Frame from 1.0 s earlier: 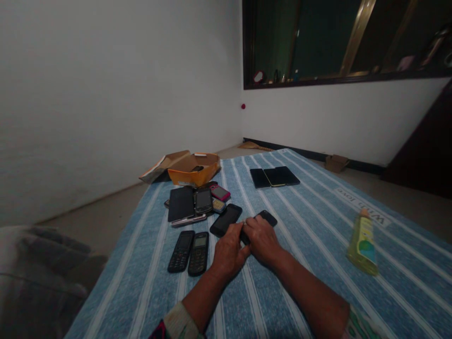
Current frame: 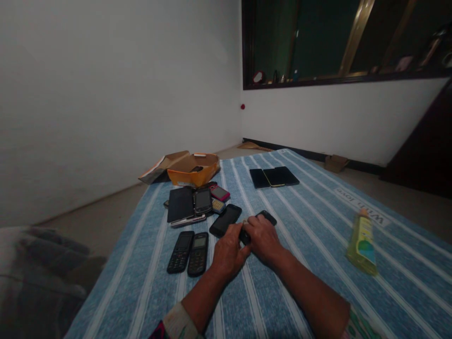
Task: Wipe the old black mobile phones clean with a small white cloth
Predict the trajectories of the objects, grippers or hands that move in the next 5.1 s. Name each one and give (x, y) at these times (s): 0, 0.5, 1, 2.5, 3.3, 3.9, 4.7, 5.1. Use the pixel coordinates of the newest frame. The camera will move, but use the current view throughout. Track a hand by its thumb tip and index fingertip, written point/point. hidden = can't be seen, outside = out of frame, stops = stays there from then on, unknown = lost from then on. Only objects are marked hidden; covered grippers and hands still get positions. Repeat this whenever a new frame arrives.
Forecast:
small white cloth: hidden (251, 219) (253, 215) (242, 229) (239, 227) (244, 221) (249, 214) (242, 219)
left hand: (249, 244)/(246, 226) (248, 245)/(245, 226) (248, 247)/(244, 226) (248, 244)/(246, 231) (243, 243)/(240, 220) (247, 236)/(246, 217) stops
right hand: (247, 231)/(244, 230) (253, 228)/(248, 226) (255, 225)/(251, 223) (246, 239)/(239, 241) (244, 226)/(239, 229) (247, 221)/(243, 224) (254, 216)/(248, 218) (248, 220)/(243, 224)

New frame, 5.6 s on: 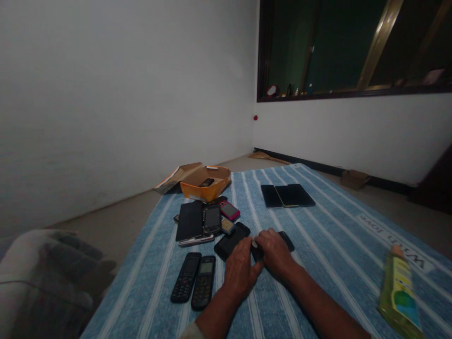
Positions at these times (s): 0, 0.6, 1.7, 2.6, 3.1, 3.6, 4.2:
small white cloth: (254, 242) (260, 239) (267, 233) (264, 236) (259, 237) (255, 242) (267, 232)
right hand: (261, 245)/(256, 248) (267, 241)/(261, 242) (273, 237)/(266, 238) (270, 239)/(264, 240) (263, 241)/(258, 242) (260, 242)/(256, 244) (272, 237)/(265, 238)

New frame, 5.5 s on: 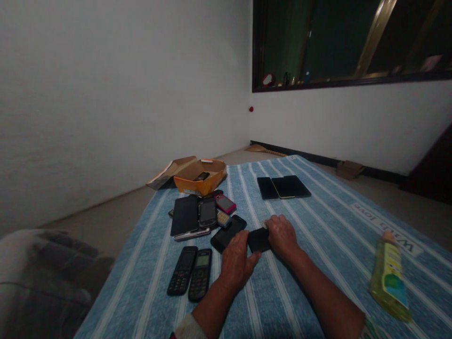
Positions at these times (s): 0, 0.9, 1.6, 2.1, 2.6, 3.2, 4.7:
small white cloth: (267, 224) (258, 228) (265, 223) (254, 234) (256, 231) (253, 240) (261, 232)
left hand: (255, 253)/(250, 233) (256, 252)/(250, 232) (256, 252)/(252, 234) (256, 251)/(253, 234) (256, 244)/(250, 229) (250, 242)/(251, 234) (255, 253)/(253, 235)
right hand: (272, 227)/(267, 229) (264, 233)/(258, 233) (269, 225)/(264, 226) (258, 236)/(257, 241) (264, 233)/(253, 228) (257, 240)/(249, 239) (263, 238)/(261, 242)

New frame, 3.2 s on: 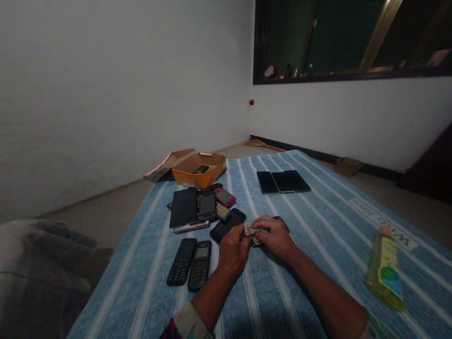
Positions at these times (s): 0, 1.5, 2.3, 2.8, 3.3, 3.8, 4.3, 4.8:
small white cloth: (252, 233) (260, 225) (259, 224) (254, 226) (268, 222) (261, 223) hidden hidden
left hand: (248, 235)/(250, 227) (254, 245)/(252, 228) (253, 245)/(252, 228) (254, 246)/(252, 228) (253, 246)/(251, 228) (254, 246)/(252, 229) (255, 244)/(249, 224) (253, 242)/(249, 220)
right hand: (256, 233)/(248, 232) (261, 232)/(259, 236) (261, 229)/(259, 233) (256, 234)/(256, 237) (272, 227)/(268, 229) (264, 229)/(262, 232) (273, 222)/(266, 221) (253, 226)/(248, 226)

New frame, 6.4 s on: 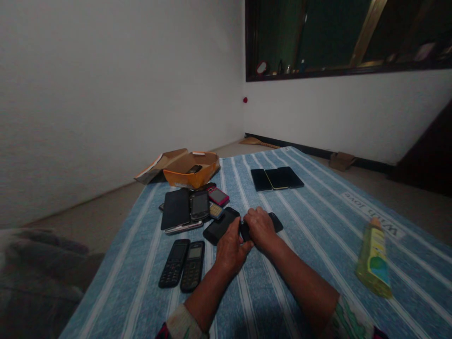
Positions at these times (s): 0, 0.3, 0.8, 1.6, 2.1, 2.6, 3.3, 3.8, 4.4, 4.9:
small white cloth: hidden hidden hidden hidden hidden hidden hidden hidden (272, 221) (256, 230)
right hand: (248, 221)/(246, 224) (256, 220)/(252, 222) (259, 217)/(256, 221) (254, 222)/(252, 225) (248, 226)/(248, 228) (238, 235)/(238, 235) (252, 224)/(249, 226) (273, 220)/(265, 216) (277, 228)/(271, 226) (261, 239)/(257, 238)

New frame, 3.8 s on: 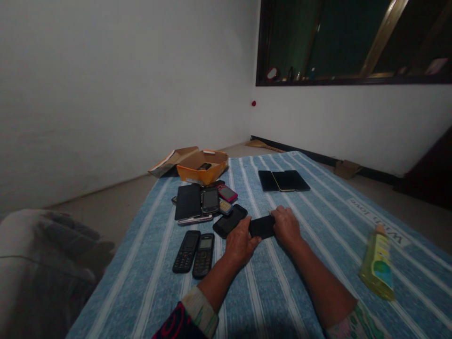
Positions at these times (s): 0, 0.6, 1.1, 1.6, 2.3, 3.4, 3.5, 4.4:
small white cloth: hidden (278, 219) (263, 226) (278, 219) (275, 218) (261, 224) (261, 223) (271, 216)
left hand: (257, 238)/(252, 218) (257, 238)/(255, 225) (257, 237)/(256, 226) (258, 237)/(256, 224) (258, 237)/(256, 223) (257, 238)/(256, 226) (257, 238)/(255, 226) (261, 233)/(258, 221)
right hand: (279, 219)/(271, 215) (284, 226)/(277, 225) (267, 235)/(264, 234) (281, 225)/(276, 225) (277, 225)/(272, 224) (264, 234)/(260, 232) (264, 233)/(260, 231) (277, 225)/(270, 224)

